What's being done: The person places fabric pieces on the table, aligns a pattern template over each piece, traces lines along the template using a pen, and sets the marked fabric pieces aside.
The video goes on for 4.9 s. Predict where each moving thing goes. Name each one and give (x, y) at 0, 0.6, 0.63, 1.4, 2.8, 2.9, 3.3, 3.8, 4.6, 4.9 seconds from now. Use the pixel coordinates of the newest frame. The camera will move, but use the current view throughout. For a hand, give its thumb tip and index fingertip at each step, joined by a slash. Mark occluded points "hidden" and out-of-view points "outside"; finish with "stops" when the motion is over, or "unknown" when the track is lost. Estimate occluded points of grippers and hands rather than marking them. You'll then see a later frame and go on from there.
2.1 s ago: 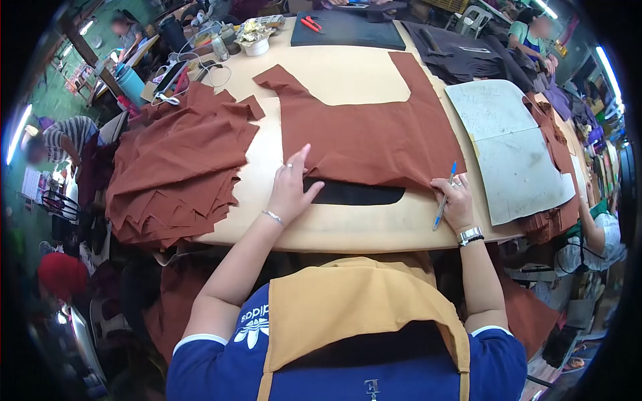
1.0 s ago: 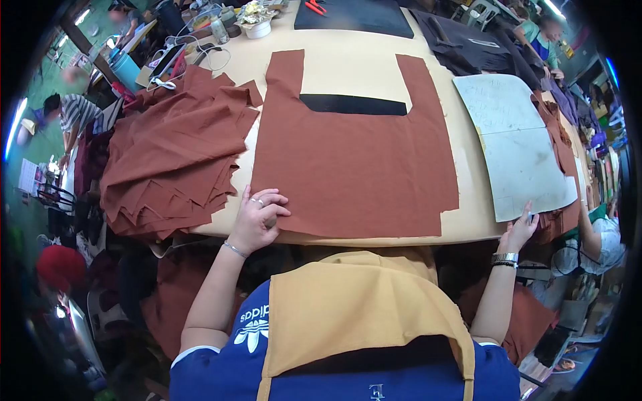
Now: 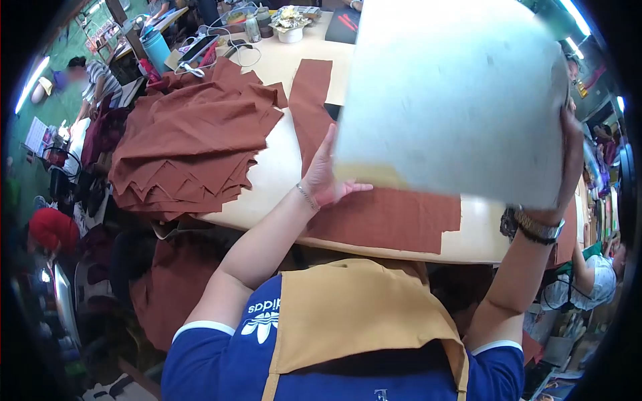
blue ballpoint pen: hidden (473, 217) (472, 217) (467, 209) (473, 217) (474, 216) (474, 217) (496, 199) (413, 128) (406, 131)
pale U-shaped pattern template: (451, 105) (378, 189) (379, 189) (379, 182) (369, 182) (371, 184) (372, 182) (381, 182) (371, 184) (371, 184)
left hand: (335, 127)/(367, 137) (290, 180)/(284, 167) (291, 180)/(283, 166) (291, 168)/(279, 150) (288, 166)/(278, 148) (288, 166)/(278, 148) (288, 165)/(277, 147) (345, 157)/(348, 137) (364, 151)/(368, 130) (359, 149)/(356, 135)
right hand: (567, 117)/(546, 87) (457, 213)/(466, 201) (456, 213)/(466, 201) (449, 205)/(462, 194) (458, 210)/(462, 204) (458, 209)/(462, 204) (459, 210)/(463, 204) (487, 176)/(472, 177) (396, 126)/(396, 127) (390, 129)/(391, 131)

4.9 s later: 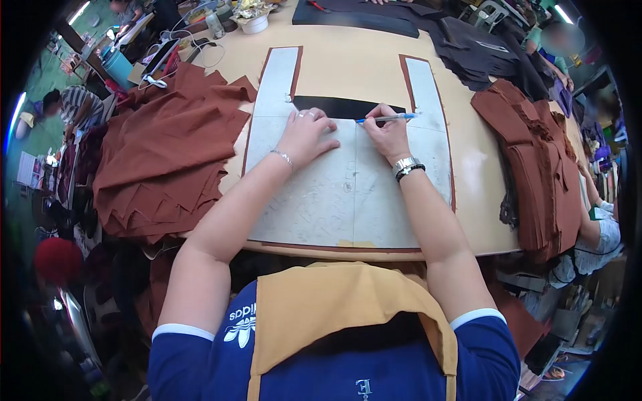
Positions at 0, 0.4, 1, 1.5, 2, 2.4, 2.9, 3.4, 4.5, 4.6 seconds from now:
blue ballpoint pen: (386, 118) (388, 113) (318, 90) (350, 89) (445, 118) (441, 118) (415, 136) (429, 174) (484, 200) (477, 204)
left hand: (335, 144)/(329, 129) (316, 145)/(307, 129) (315, 143)/(301, 128) (315, 143)/(301, 124) (315, 142)/(303, 124) (316, 143)/(303, 124) (443, 212)/(437, 193) (444, 244)/(438, 230) (286, 192)/(256, 155) (286, 190)/(254, 154)
right hand: (367, 118)/(370, 120) (371, 112)/(371, 111) (300, 96)/(303, 97) (330, 90)/(330, 92) (428, 113)/(428, 115) (428, 113)/(428, 116) (397, 100)/(384, 88) (428, 143)/(411, 142) (458, 184)/(459, 168) (455, 185)/(460, 164)

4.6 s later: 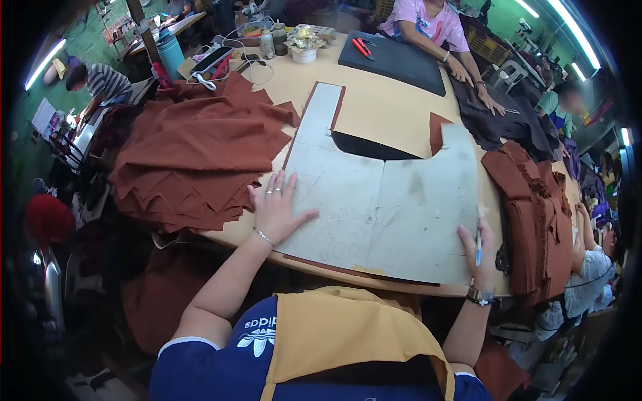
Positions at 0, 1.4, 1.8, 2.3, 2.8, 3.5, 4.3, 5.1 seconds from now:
blue ballpoint pen: (478, 244) (466, 215) (465, 224) (460, 237) (461, 237) (460, 201) (411, 209) (524, 233)
pale U-shaped pattern template: (379, 215) (527, 203) stops
rust-brown U-shaped fabric piece: (356, 273) (174, 236) (175, 302) (171, 294) stops
rust-brown U-shaped fabric piece: (198, 143) (198, 143) (198, 143) (197, 147) (304, 186) (361, 196) (351, 204) (402, 240)
left hand: (315, 212)/(292, 174) (109, 301)/(115, 293) (129, 327)/(131, 339) (192, 165)/(189, 154) (337, 219)/(339, 202) (336, 194)/(332, 170) (359, 214)/(355, 208) (300, 185)/(312, 177)
right hand: (462, 226)/(468, 210) (457, 206)/(467, 197) (457, 217)/(466, 204) (451, 229)/(459, 218) (450, 229)/(463, 217) (452, 195)/(453, 182) (403, 203)/(402, 195) (505, 223)/(503, 215)

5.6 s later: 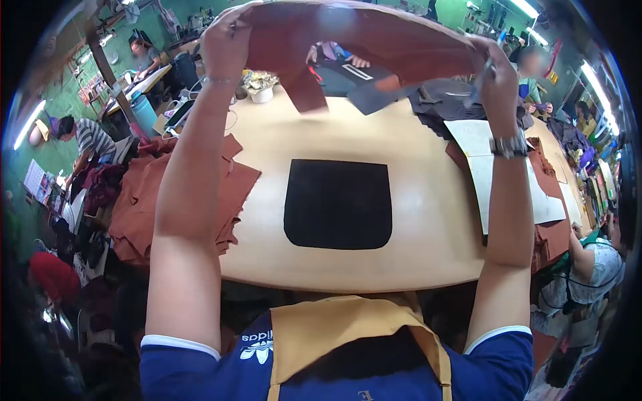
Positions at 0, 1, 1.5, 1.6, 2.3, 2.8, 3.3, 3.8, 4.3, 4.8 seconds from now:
blue ballpoint pen: (491, 60) (425, 264) (435, 269) (469, 261) hidden hidden (494, 210) (446, 244) (442, 241) (459, 242)
pale U-shaped pattern template: (492, 178) (492, 178) (492, 178) (492, 178) (507, 170) (471, 100) (356, 189) (348, 223) stops
rust-brown U-shaped fabric piece: (356, 40) (345, 219) (343, 225) (343, 225) (343, 280) stops
left hand: (253, 21)/(255, 5) (272, 253)/(282, 251) (267, 267)/(275, 262) (267, 268)/(275, 263) (281, 272)/(274, 262) (274, 236)/(283, 236) (277, 197)/(278, 186) (276, 218)/(261, 198) (276, 215)/(259, 198) (266, 215)/(256, 199)
right hand: (473, 48)/(469, 35) (417, 261)/(415, 254) (425, 261)/(428, 253) (458, 249)/(468, 240) (517, 208)/(512, 209) (521, 106)/(516, 97) (467, 190)/(456, 172) (426, 242)/(436, 227) (423, 238)/(435, 222) (444, 231)/(445, 225)

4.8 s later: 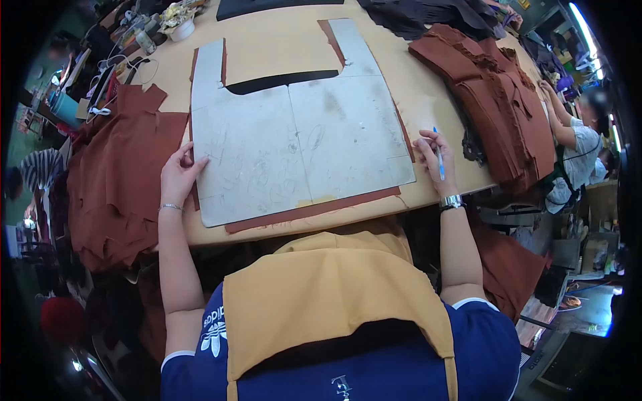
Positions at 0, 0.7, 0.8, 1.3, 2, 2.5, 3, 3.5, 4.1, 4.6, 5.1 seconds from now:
blue ballpoint pen: (438, 153) (431, 154) (432, 154) (434, 150) (368, 90) (316, 73) (315, 76) (242, 68) (250, 68) (376, 63) (372, 63)
left hand: (204, 161)/(191, 146) (206, 162)/(192, 146) (206, 162)/(192, 147) (210, 148)/(194, 131) (284, 118)/(274, 88) (284, 123)/(275, 92) (253, 130)/(233, 108) (253, 128)/(231, 103) (256, 129)/(233, 100) unknown
right hand: (419, 142)/(420, 134) (409, 148)/(412, 136) (408, 147)/(412, 136) (417, 132)/(416, 128) (349, 89)/(347, 83) (297, 79)/(299, 80) (296, 82)/(298, 83) (225, 79)/(229, 79) (235, 77)/(238, 77) (359, 64)/(360, 66) (355, 64)/(357, 67)

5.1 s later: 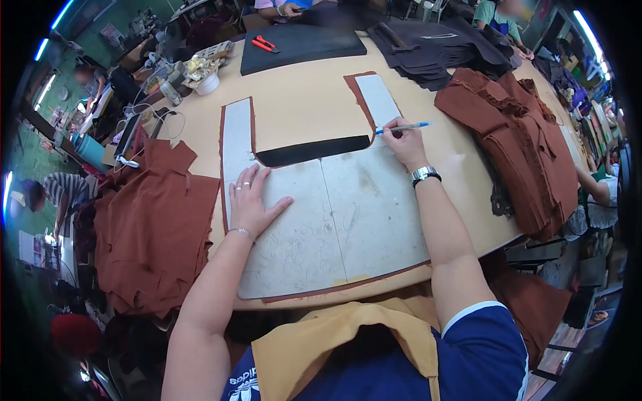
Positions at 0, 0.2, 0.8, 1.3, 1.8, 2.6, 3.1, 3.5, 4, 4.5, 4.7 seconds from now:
blue ballpoint pen: (402, 127) (422, 130) (463, 195) (542, 203) (439, 199) (427, 203) (427, 192) (424, 194) (423, 196) (361, 232) (354, 221)
pale U-shaped pattern template: (332, 219) (332, 219) (346, 229) (417, 181) (490, 134) stops
rust-brown U-shaped fabric piece: (346, 286) (346, 286) (346, 286) (346, 286) (346, 286) (324, 223) (166, 310) (207, 365) (187, 376) stops
rust-brown U-shaped fabric piece: (156, 226) (156, 226) (156, 226) (156, 226) (156, 226) (156, 226) (156, 226) (156, 226) (156, 226) (219, 207) (266, 208)
left hand: (290, 202)/(266, 171) (290, 202)/(266, 171) (282, 242)/(236, 206) (272, 233)/(237, 206) (285, 188)/(259, 167) (256, 202)/(242, 193) (123, 352)/(128, 340) outside (141, 281)/(126, 267) (252, 208)/(252, 193) (302, 232)/(304, 221)
right hand: (385, 130)/(387, 132) (404, 125)/(400, 123) (446, 188)/(445, 182) (529, 178)/(530, 166) (432, 194)/(436, 177) (412, 198)/(418, 183) (408, 189)/(414, 175) (406, 191)/(412, 175) (408, 193)/(413, 177) (334, 250)/(342, 203) (346, 223)/(341, 200)

